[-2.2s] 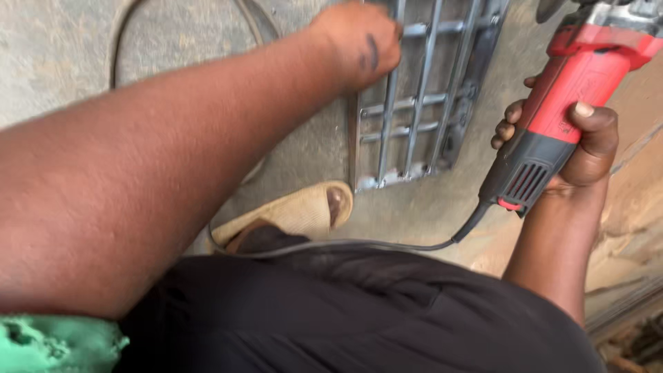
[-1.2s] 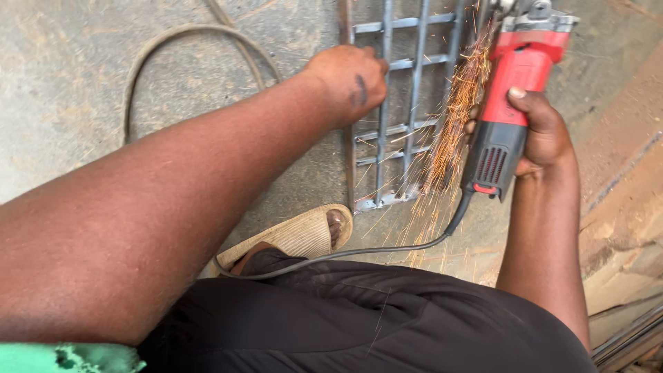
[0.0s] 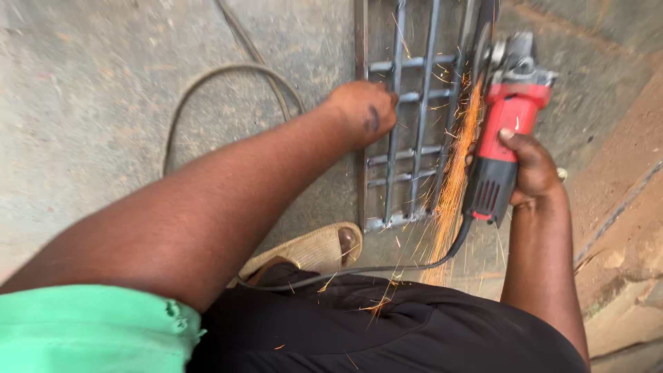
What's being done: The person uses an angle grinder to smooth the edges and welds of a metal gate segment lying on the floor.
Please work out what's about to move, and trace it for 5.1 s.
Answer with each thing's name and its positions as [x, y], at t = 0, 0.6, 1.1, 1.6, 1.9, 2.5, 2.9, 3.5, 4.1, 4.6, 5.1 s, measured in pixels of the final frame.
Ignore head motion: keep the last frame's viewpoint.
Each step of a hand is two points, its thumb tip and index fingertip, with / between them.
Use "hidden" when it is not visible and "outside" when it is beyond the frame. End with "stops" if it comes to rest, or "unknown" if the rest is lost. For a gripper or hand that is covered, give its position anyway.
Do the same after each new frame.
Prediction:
red angle grinder: [508, 130] outside outside outside outside [532, 147] [498, 116] [503, 104] [503, 86] [488, 95] [492, 81]
left hand: [370, 126]/[372, 119] [471, 218]/[452, 166] [471, 364]/[470, 284] unknown
right hand: [502, 134]/[487, 127] outside outside outside outside [502, 172]/[547, 140] [465, 141]/[493, 122] [476, 120]/[520, 102] [481, 105]/[526, 85] [458, 115]/[504, 98] [467, 102]/[518, 81]

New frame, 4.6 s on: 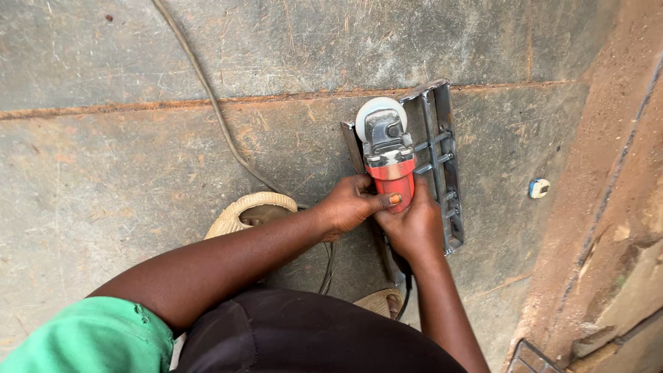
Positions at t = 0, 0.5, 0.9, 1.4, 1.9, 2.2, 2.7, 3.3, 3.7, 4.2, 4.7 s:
red angle grinder: [394, 183] [391, 177] [393, 182] [392, 185] [392, 182] [393, 180] [388, 178] [387, 175] [391, 177] [390, 180] [389, 169]
left hand: [397, 198]/[390, 185] [392, 193]/[390, 184] [393, 195]/[387, 184] [393, 195]/[388, 184] [393, 196]/[388, 187] [393, 194]/[390, 184] [391, 191]/[386, 180] [389, 188]/[387, 178] [390, 193]/[388, 180] [389, 195]/[387, 182] [392, 183]/[387, 171]
right hand: [377, 204]/[405, 182] [376, 198]/[406, 174] [374, 201]/[403, 178] [373, 202]/[402, 176] [373, 200]/[401, 174] [371, 199]/[399, 176] [371, 199]/[392, 171] [370, 196]/[396, 170] [374, 197]/[400, 173] [373, 200]/[400, 174] [374, 189]/[399, 164]

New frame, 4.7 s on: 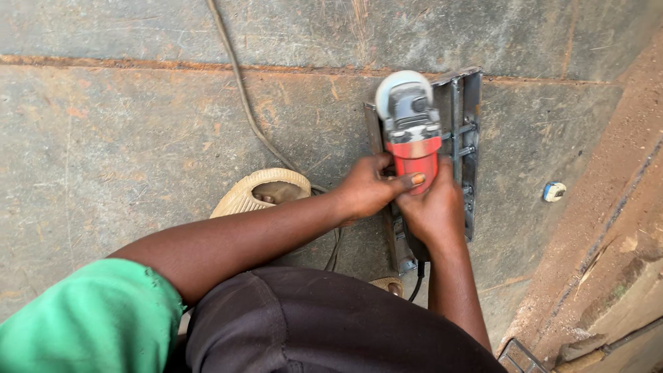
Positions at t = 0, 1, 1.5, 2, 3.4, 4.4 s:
red angle grinder: [416, 164] [446, 173] [442, 162] [440, 159] stops
left hand: [420, 179]/[412, 165] [427, 223]/[419, 165] [454, 159]/[448, 161] [458, 158]/[449, 158] [457, 157]/[449, 155] [459, 155]/[451, 152]
right hand: [398, 182]/[427, 159] [416, 185]/[443, 172] [421, 173]/[450, 158] [417, 164]/[446, 154] [412, 174]/[448, 157] [414, 178]/[459, 160]

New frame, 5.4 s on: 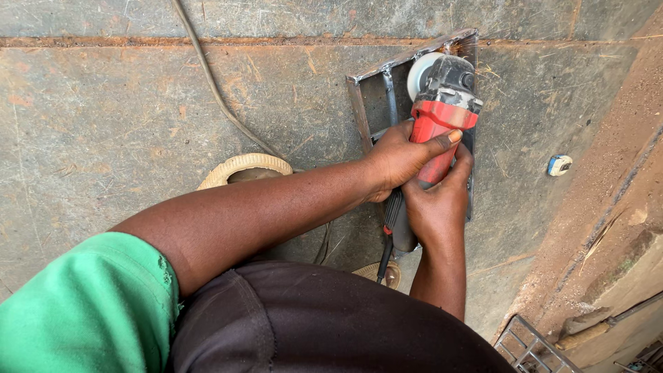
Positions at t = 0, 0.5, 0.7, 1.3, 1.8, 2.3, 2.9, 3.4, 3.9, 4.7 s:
left hand: [456, 135]/[447, 132] [457, 139]/[448, 132] [455, 134]/[446, 129] [455, 134]/[443, 126] [456, 134]/[443, 126] [457, 143]/[446, 131] [457, 146]/[447, 132] [458, 143]/[450, 133] [458, 148]/[444, 135] [459, 150]/[450, 135]

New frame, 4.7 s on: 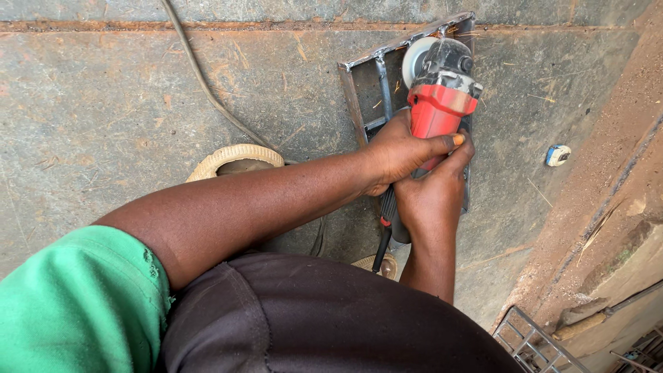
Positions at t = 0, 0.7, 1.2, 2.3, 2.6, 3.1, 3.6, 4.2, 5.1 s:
red angle grinder: [435, 121] [428, 121] [439, 113] [426, 121] [424, 122] [424, 123] [424, 124] [420, 121] [418, 121]
left hand: [460, 139]/[450, 123] [449, 135]/[440, 116] [455, 125]/[448, 106] [442, 136]/[443, 123] [433, 130]/[441, 123] [440, 130]/[443, 123] [436, 126]/[443, 123] [427, 119]/[441, 123] [435, 122]/[442, 117]
right hand: [391, 155]/[463, 130] [387, 153]/[453, 123] [398, 147]/[471, 111] [381, 155]/[453, 126] [376, 154]/[451, 125] [381, 155]/[447, 126] [380, 155]/[444, 126] [374, 157]/[444, 124] [376, 156]/[441, 129]

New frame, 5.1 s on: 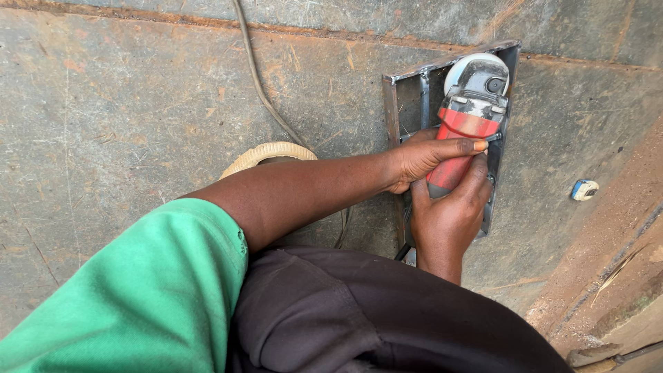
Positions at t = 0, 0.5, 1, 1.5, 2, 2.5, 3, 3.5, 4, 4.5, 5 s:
red angle grinder: [460, 142] [459, 140] [459, 139] [459, 140] [459, 138] [468, 148] [468, 156] [500, 175] [487, 186] [499, 187] [379, 88]
left hand: [479, 144]/[481, 141] [477, 145]/[478, 143] [476, 144]/[480, 145] [477, 143]/[480, 144] [477, 142]/[482, 144] [488, 152]/[487, 143] [492, 170]/[484, 145] [419, 248]/[465, 201] [410, 236]/[457, 226] [418, 230]/[470, 179] [384, 105]/[382, 95]
right hand: [415, 170]/[483, 152] [413, 171]/[482, 153] [414, 174]/[485, 152] [412, 175]/[485, 152] [414, 172]/[486, 151] [420, 173]/[490, 157] [415, 174]/[481, 155] [477, 187]/[482, 174] [466, 188]/[478, 178] [479, 191]/[490, 181] [372, 130]/[366, 97]

